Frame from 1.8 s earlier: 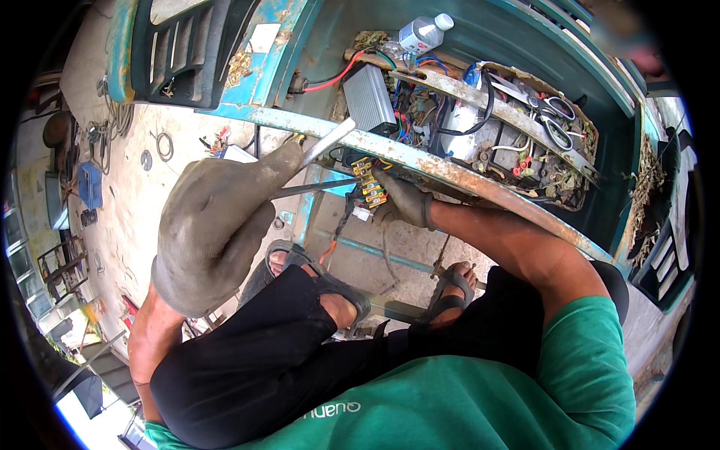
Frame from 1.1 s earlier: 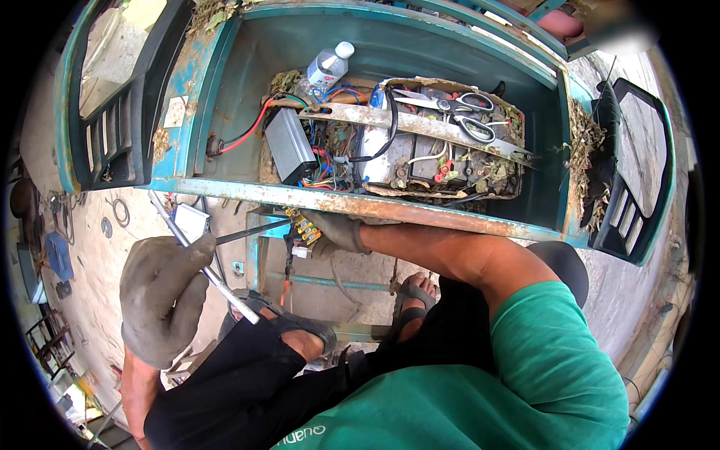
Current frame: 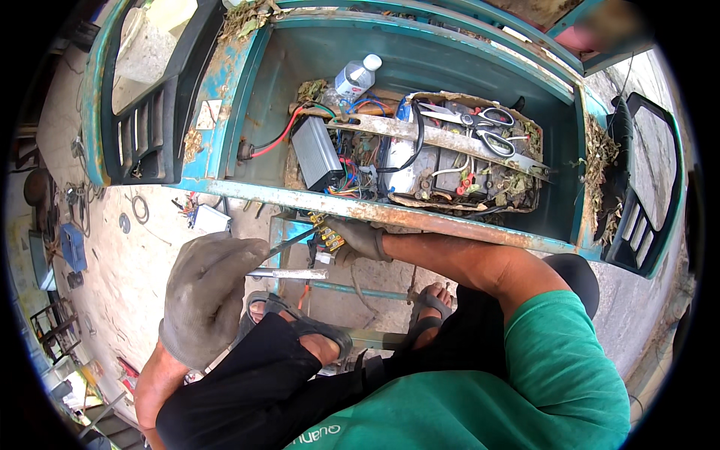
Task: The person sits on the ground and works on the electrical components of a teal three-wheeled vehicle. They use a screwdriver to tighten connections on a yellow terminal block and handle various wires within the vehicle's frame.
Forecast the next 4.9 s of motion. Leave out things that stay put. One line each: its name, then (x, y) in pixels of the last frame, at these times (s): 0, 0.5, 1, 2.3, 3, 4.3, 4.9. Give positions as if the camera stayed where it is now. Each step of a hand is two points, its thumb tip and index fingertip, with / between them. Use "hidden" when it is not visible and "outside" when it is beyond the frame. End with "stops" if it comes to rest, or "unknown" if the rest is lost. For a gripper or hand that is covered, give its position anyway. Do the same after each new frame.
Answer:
T-handle socket wrench: (277, 249) (270, 256) (291, 239) (266, 258) (263, 256) (252, 261) (250, 249)
left hand: (235, 283)/(254, 255) (266, 279)/(263, 272) (289, 268)/(289, 264) (249, 255)/(222, 218) (242, 229)/(215, 189) (221, 227)/(267, 215) (196, 216)/(246, 202)
right hand: (326, 220)/(326, 222) (326, 215)/(328, 242) (326, 216)/(326, 223) (326, 232)/(329, 244) stops

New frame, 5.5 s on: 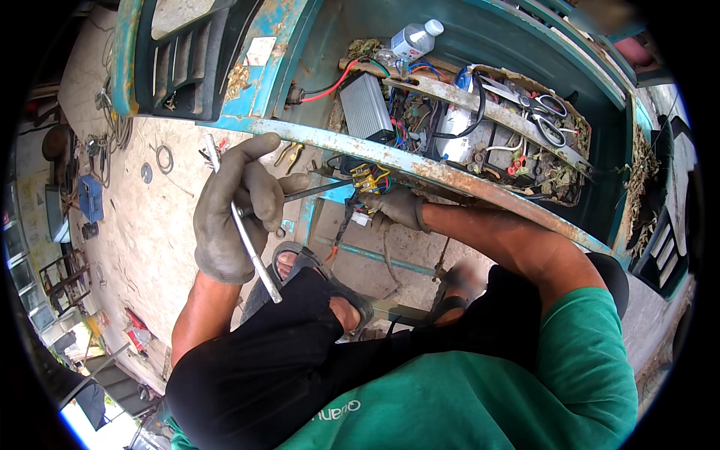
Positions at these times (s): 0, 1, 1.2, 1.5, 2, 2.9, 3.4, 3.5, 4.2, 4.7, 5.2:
T-handle socket wrench: (289, 198) (303, 205) (290, 207) (281, 197) (281, 188) (289, 197) (274, 205) (262, 206) (154, 247) (165, 210) (525, 54)
left hand: (223, 154)/(277, 139) (301, 198)/(325, 196) (263, 169)/(303, 176) (224, 151)/(279, 153) (221, 146)/(272, 136) (258, 156)/(294, 162) (183, 148)/(240, 141) (154, 156)/(212, 138) (64, 210)/(88, 177) (72, 200)/(126, 140) (128, 171)/(170, 140)
right hand: (361, 196)/(364, 207) (361, 197)/(368, 208) (360, 198)/(368, 210) (360, 197)/(367, 209) (358, 197)/(366, 210) (359, 196)/(366, 208) (359, 198)/(368, 209) (360, 195)/(365, 207) (279, 281)/(266, 254) (310, 197)/(312, 185) (590, 124)/(587, 131)

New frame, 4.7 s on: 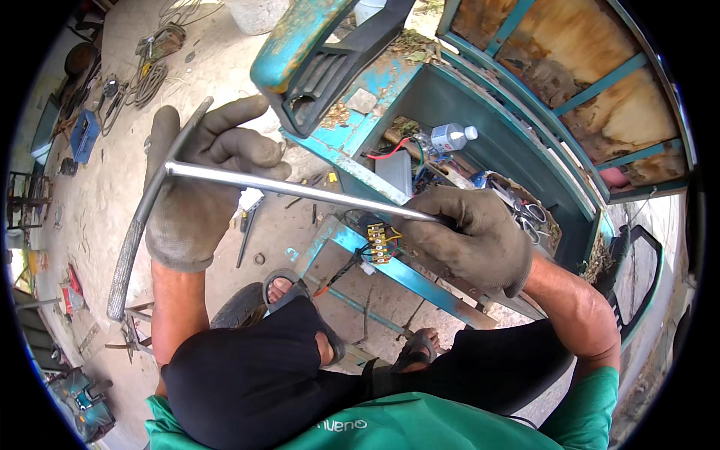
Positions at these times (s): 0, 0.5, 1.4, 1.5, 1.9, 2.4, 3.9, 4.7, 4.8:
T-handle socket wrench: (287, 189) (543, 175) (545, 192) (529, 191) hidden hidden hidden hidden hidden
yellow plastic cover: (332, 177) (332, 177) (332, 177) (332, 177) (332, 177) (332, 177) (344, 187) (327, 169) (314, 151)
left hand: (168, 112)/(260, 102) (241, 130)/(289, 130) (246, 159)/(273, 159) (242, 173)/(266, 172) (251, 211)/(257, 217) (296, 171)/(295, 177) (342, 196)/(341, 194) (327, 174)/(333, 169) (314, 155)/(324, 144)
right hand: (413, 231)/(404, 223) (565, 231)/(562, 236) (576, 240)/(572, 248) (576, 236)/(573, 241) (566, 201)/(565, 193) (387, 219)/(386, 201) (405, 212)/(409, 213) (398, 218)/(403, 221) (396, 219)/(402, 222)

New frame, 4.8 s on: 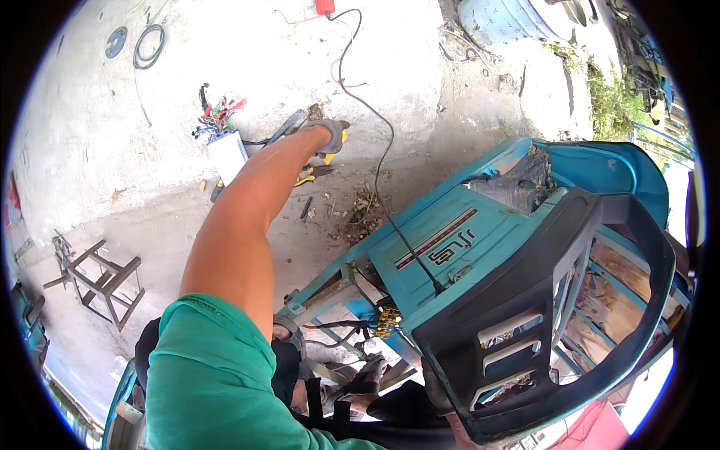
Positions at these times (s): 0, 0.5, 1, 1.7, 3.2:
yellow plastic cover: (335, 146) (288, 183) (309, 298) (381, 331) (380, 317)
left hand: (330, 147)/(345, 129) (288, 173)/(302, 149) (297, 286)/(300, 250) (373, 319)/(382, 294) (374, 309)/(382, 291)
right hand: (429, 360)/(429, 356) (429, 361)/(442, 340) (446, 385)/(462, 375) (398, 316)/(391, 306) (386, 312)/(372, 305)

